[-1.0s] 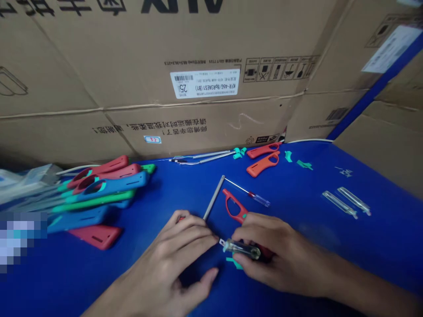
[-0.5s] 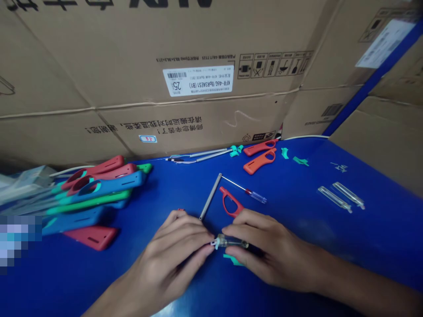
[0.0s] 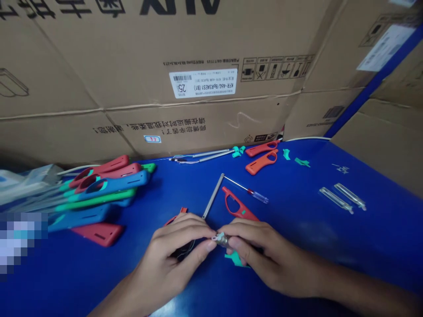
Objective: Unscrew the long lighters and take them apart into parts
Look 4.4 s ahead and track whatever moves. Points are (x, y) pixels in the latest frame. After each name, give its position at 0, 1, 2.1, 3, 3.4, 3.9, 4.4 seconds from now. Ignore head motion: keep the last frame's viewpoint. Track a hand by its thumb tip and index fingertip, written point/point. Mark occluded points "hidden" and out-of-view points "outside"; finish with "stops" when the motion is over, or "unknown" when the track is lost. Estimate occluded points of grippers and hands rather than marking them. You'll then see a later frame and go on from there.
clear plastic lighter fuel tank: (223, 240) (226, 248) (211, 234) (209, 234) (208, 232) (191, 234) (177, 230)
left hand: (212, 243)/(222, 242) (212, 239)/(213, 242) (204, 229)/(201, 222) (217, 238)/(222, 228) (213, 235)/(218, 224) (208, 237)/(208, 235) (190, 231)/(186, 237)
right hand: (231, 243)/(218, 249) (225, 247)/(214, 247) (226, 237)/(225, 235) (229, 249)/(215, 235) (230, 253)/(218, 239) (232, 249)/(220, 234) (244, 281)/(232, 259)

